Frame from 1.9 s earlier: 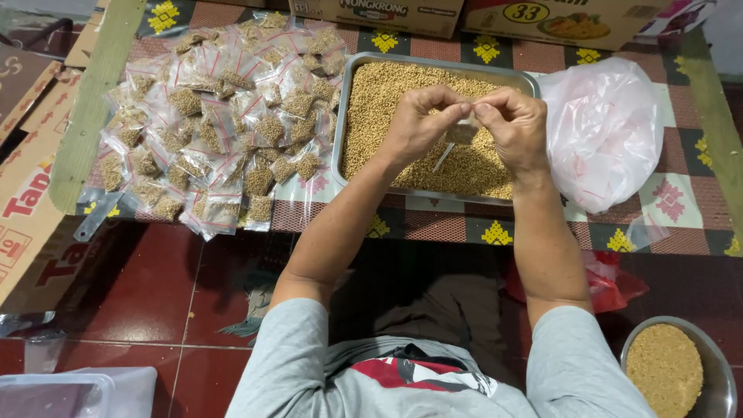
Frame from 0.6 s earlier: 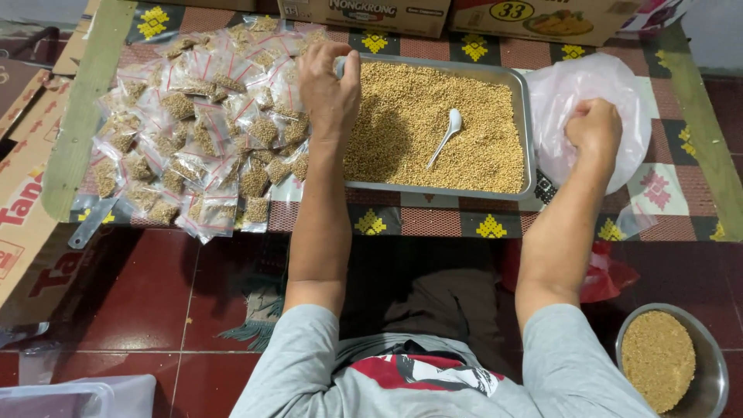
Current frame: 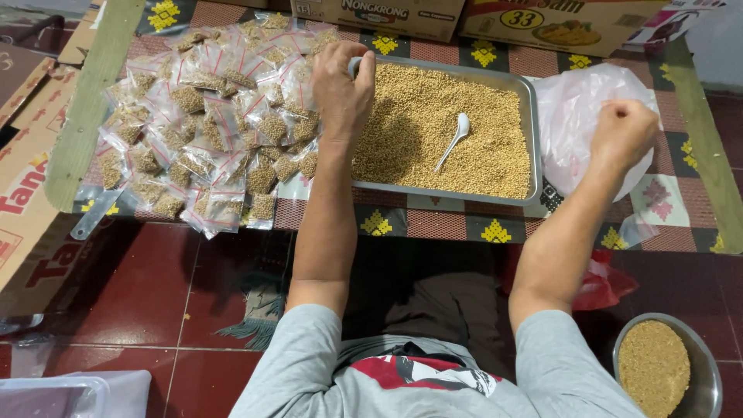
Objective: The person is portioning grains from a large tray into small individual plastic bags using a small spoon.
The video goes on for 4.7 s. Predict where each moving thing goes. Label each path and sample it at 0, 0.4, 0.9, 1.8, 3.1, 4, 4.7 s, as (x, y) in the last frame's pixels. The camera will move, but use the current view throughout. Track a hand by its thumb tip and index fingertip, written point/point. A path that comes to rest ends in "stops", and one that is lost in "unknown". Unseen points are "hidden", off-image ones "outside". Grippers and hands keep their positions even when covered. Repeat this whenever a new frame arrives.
small clear zip bag with grains: hidden (553, 108) (486, 112) (471, 124) (467, 122) (465, 131) (441, 99)
left hand: (367, 56)/(368, 59) (419, 81)/(421, 81) (482, 122)/(490, 118) (470, 115)/(475, 111) (478, 144)/(473, 88) (478, 143)/(473, 124) (454, 104)/(449, 86)
right hand: (616, 112)/(609, 104) (592, 77)/(589, 83) (497, 107)/(498, 95) (481, 113)/(485, 108) (483, 119)/(485, 123) (479, 124)/(476, 137) (454, 154)/(446, 148)

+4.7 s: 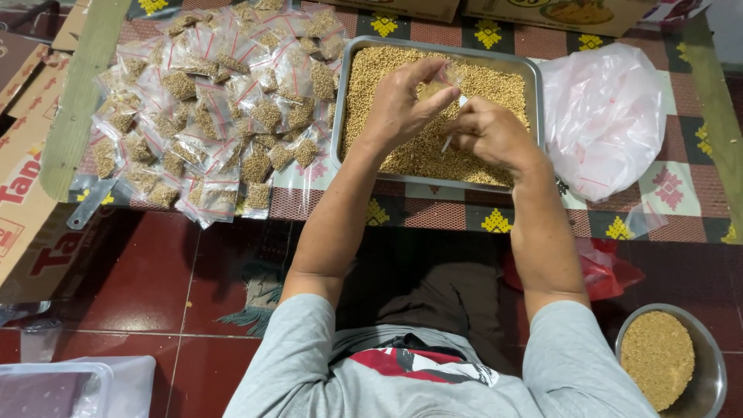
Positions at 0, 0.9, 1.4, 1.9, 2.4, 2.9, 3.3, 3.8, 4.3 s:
small white plastic spoon: (454, 125) (488, 101) (494, 87) (474, 86) (476, 90) (460, 138) stops
small clear zip bag with grains: (439, 84) (435, 85) (434, 99) (440, 101) (446, 53) (471, 42) (481, 69) (483, 79) (489, 88)
left hand: (452, 89)/(447, 70) (450, 90)/(444, 69) (439, 106)/(431, 87) (445, 115)/(436, 95) (457, 66)/(455, 42) (485, 53)/(478, 25) (470, 56)/(472, 50) (475, 74)/(484, 72) (491, 81)/(494, 76)
right hand: (453, 141)/(444, 135) (498, 93)/(494, 92) (523, 72)/(520, 68) (482, 81)/(484, 78) (488, 100)/(483, 91) (467, 64)/(476, 63) (479, 66)/(477, 58) (494, 64)/(495, 63) (488, 73)/(489, 71)

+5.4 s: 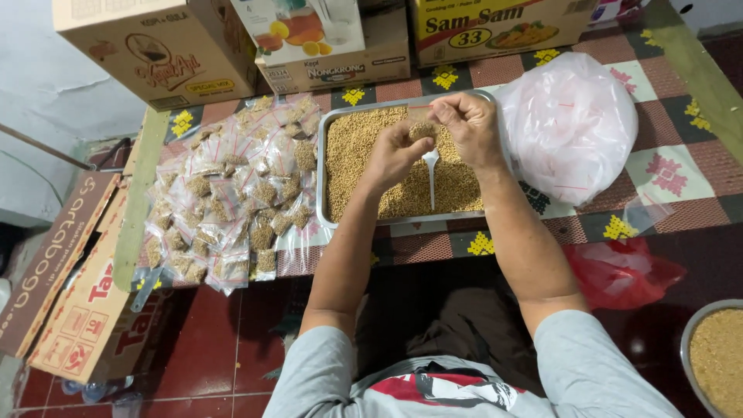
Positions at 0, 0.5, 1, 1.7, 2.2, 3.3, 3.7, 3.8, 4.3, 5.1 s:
small clear zip bag with grains: (423, 125) (419, 134) (348, 130) (290, 123) (297, 112) stops
small clear zip bag: hidden hidden hidden hidden hidden (461, 97) (417, 135) (417, 135) (420, 142) (424, 145)
left hand: (435, 144)/(431, 134) (418, 122)/(424, 117) (331, 114)/(339, 112) (285, 126)/(281, 122) (315, 119)/(316, 121) (388, 128)/(385, 115) (423, 138)/(416, 131) (421, 138)/(415, 132) (412, 138)/(414, 142) (419, 139)/(422, 145)
right hand: (435, 102)/(431, 106) (425, 113)/(420, 114) (493, 84)/(488, 93) (546, 127)/(532, 125) (554, 118)/(547, 112) (477, 109)/(484, 77) (426, 142)/(424, 132) (426, 139)/(425, 130) (430, 137)/(423, 138) (431, 137)/(429, 131)

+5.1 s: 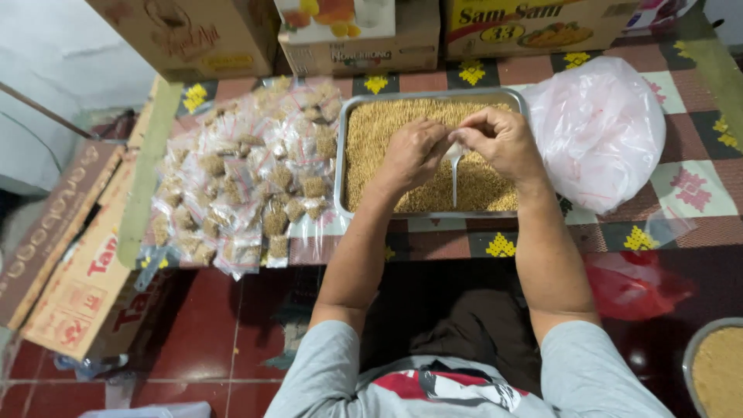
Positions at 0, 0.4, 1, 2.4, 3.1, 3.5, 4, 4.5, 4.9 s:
small clear zip bag: (453, 142) (450, 140) (447, 142) (443, 144) (441, 147) (442, 144) (439, 139) (416, 120) (420, 121)
left hand: (447, 136)/(450, 141) (458, 152)/(452, 121) (455, 152)/(448, 125) (453, 150)/(448, 128) (457, 157)/(451, 135) (455, 158)/(449, 142) (446, 148)/(444, 135) (428, 129)/(422, 117) (428, 132)/(422, 123)
right hand: (461, 134)/(459, 128) (464, 126)/(466, 116) (465, 134)/(463, 123) (466, 148)/(440, 138) (463, 150)/(454, 152) (458, 150)/(454, 149) (459, 146)/(454, 139) (468, 180)/(450, 183) (467, 184)/(446, 183)

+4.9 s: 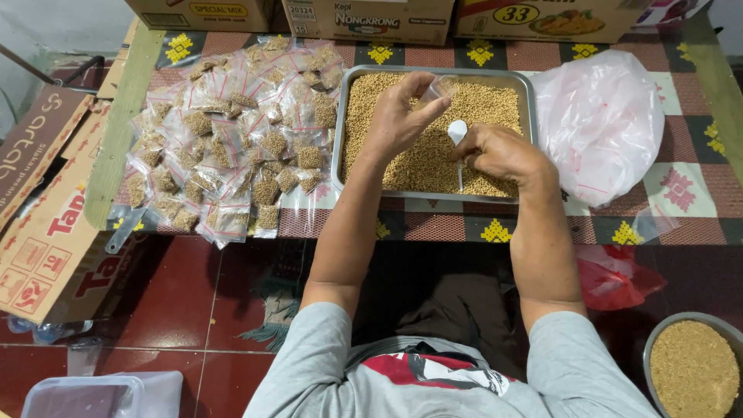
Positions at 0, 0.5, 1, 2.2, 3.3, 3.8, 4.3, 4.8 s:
small white plastic spoon: (460, 151) (459, 151) (476, 124) (434, 148) (526, 127) (503, 134) (434, 141) (462, 123)
small clear zip bag: (439, 89) (438, 88) (434, 86) (428, 84) (429, 80) (428, 81) (406, 67) (416, 74)
left hand: (446, 103)/(440, 92) (447, 98)/(441, 87) (444, 94)/(440, 86) (441, 92)/(436, 80) (437, 91)/(431, 81) (435, 92)/(432, 82) (412, 75)/(409, 66) (423, 85)/(419, 71)
right hand: (478, 163)/(455, 159) (479, 162)/(458, 154) (470, 121)/(476, 113) (445, 143)/(444, 137) (539, 110)/(537, 105) (516, 120)/(514, 116) (447, 134)/(445, 132) (472, 116)/(468, 114)

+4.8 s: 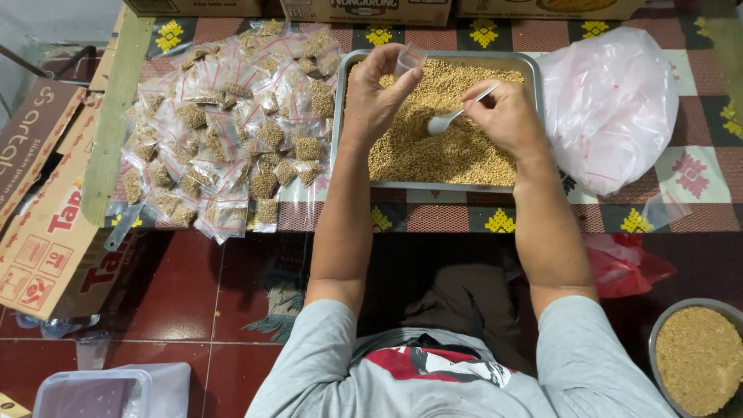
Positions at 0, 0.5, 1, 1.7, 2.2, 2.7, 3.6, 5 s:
small white plastic spoon: (457, 113) (460, 124) (486, 98) (495, 112) (425, 136) (508, 73) (521, 82) (478, 108)
small clear zip bag: (409, 62) (407, 60) (408, 63) (410, 62) (410, 63) (414, 70) (433, 97) (441, 89)
left hand: (417, 73)/(412, 59) (416, 77)/(408, 48) (418, 77)/(409, 56) (419, 78)/(409, 49) (419, 79)/(411, 53) (425, 83)/(413, 55) (441, 110)/(436, 87) (448, 100)/(446, 76)
right hand: (468, 105)/(463, 103) (476, 116)/(469, 108) (496, 92)/(493, 88) (507, 104)/(502, 98) (443, 130)/(435, 127) (531, 62)/(527, 66) (534, 67)/(530, 73) (482, 117)/(473, 110)

